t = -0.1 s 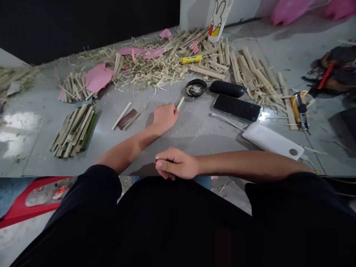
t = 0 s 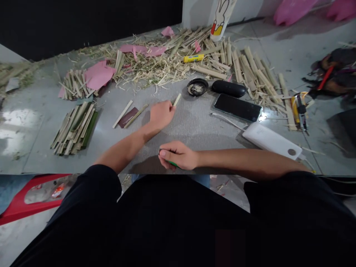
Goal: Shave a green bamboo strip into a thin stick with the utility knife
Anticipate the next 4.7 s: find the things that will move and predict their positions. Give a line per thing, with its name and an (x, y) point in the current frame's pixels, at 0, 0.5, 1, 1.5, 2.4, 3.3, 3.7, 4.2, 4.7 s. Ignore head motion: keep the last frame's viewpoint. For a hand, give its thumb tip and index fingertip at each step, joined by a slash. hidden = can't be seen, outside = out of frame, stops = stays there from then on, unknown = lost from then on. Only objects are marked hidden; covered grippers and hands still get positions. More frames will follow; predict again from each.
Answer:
green bamboo strip: (175, 103) (165, 115) (169, 115) stops
green utility knife: (171, 163) (179, 135) (177, 130) (177, 131) (174, 130) stops
left hand: (172, 108)/(169, 112) (166, 119)/(160, 120) (164, 127)/(163, 121) (162, 129)/(161, 121) (170, 124)/(164, 126) stops
right hand: (156, 156)/(167, 164) (166, 122)/(170, 132) (162, 120)/(170, 130) (160, 123)/(167, 132) (158, 120)/(170, 133) (158, 121)/(170, 131) (159, 124)/(171, 131) (158, 121)/(171, 130) (156, 122)/(171, 131)

